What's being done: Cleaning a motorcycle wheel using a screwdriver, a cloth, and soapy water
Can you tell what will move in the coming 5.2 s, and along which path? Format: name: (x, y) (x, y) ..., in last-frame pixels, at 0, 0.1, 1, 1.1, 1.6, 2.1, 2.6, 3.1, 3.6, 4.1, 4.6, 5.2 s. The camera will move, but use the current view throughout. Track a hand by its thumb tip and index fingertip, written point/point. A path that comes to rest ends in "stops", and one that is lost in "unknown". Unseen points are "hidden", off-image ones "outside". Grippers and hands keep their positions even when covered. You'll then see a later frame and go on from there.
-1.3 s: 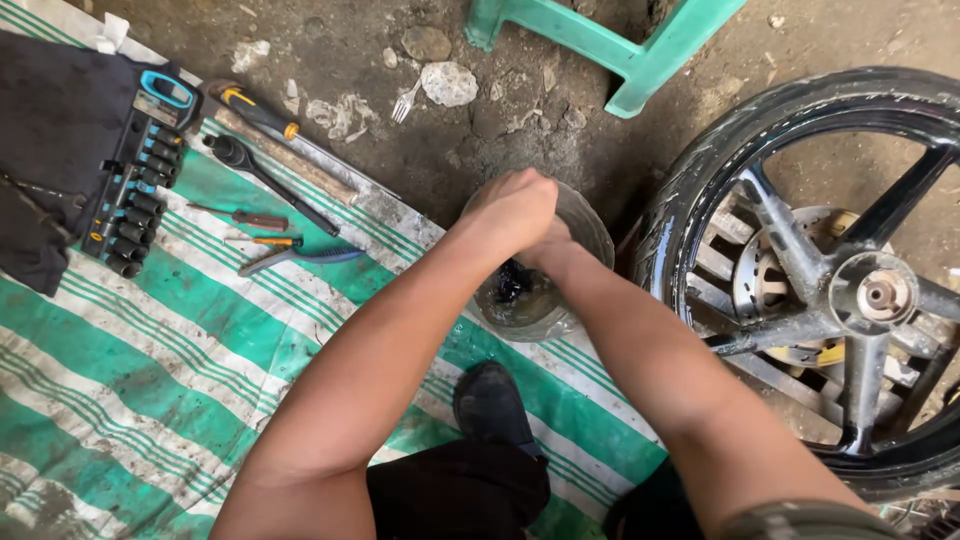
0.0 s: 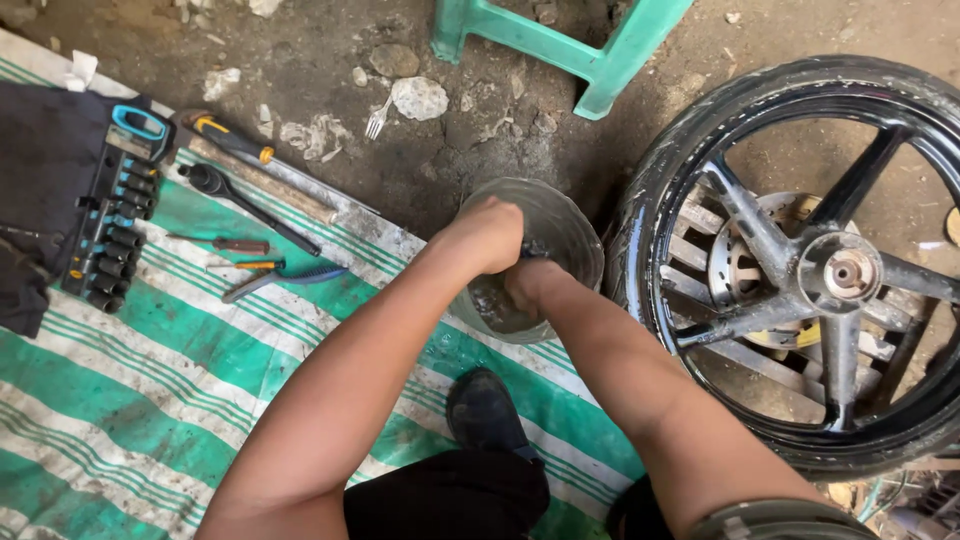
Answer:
dark wet cloth: (525, 258) (515, 311) (516, 254) (515, 254) (505, 252) (789, 159) (759, 230) (669, 319) (775, 323) (721, 259) (811, 224) (761, 211)
left hand: (501, 242)/(503, 242) (502, 245)/(503, 243) (534, 199)/(524, 220) (525, 202)/(523, 220) (489, 196)/(501, 227) (552, 229)/(531, 231) (578, 216)/(552, 197) (605, 331)/(617, 234) (607, 331)/(615, 232) (606, 330)/(615, 231) (598, 334)/(611, 234) (599, 334)/(611, 234)
right hand: (522, 310)/(514, 314) (527, 311)/(524, 313) (528, 221)/(520, 227) (527, 221)/(517, 231) (501, 226)/(504, 235) (782, 159)/(786, 132) (740, 275)/(743, 228) (672, 350)/(658, 302) (799, 348)/(789, 317) (711, 253)/(717, 253) (825, 246)/(843, 224) (771, 233)/(776, 222)

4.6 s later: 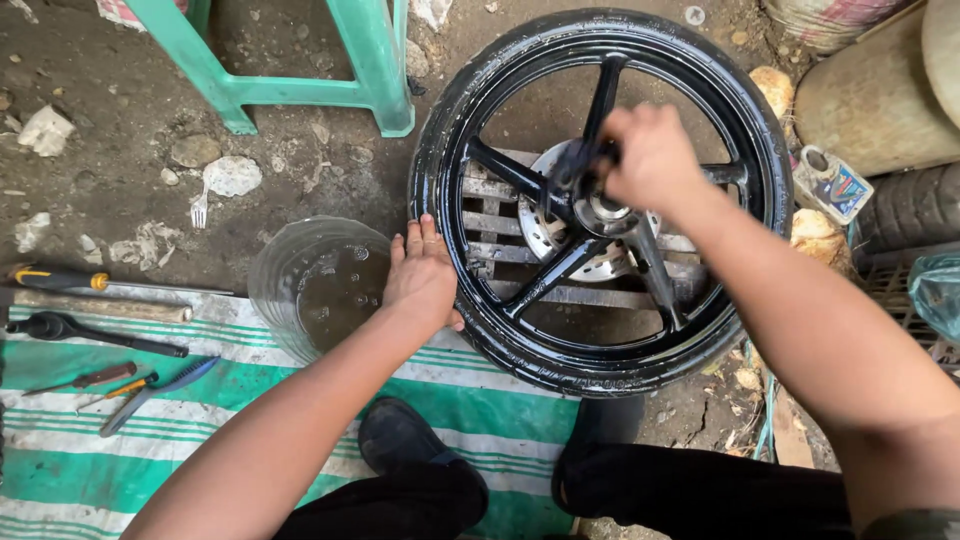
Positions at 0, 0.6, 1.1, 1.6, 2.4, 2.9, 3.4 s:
dark wet cloth: (582, 165) (569, 164) (563, 173) (552, 183) (648, 174) (709, 168) (700, 184)
right hand: (600, 180)/(606, 156) (582, 180)/(587, 168) (561, 178)/(576, 164) (561, 192)/(563, 189) (659, 208)/(633, 150) (695, 194)/(699, 155) (699, 195)/(717, 184)

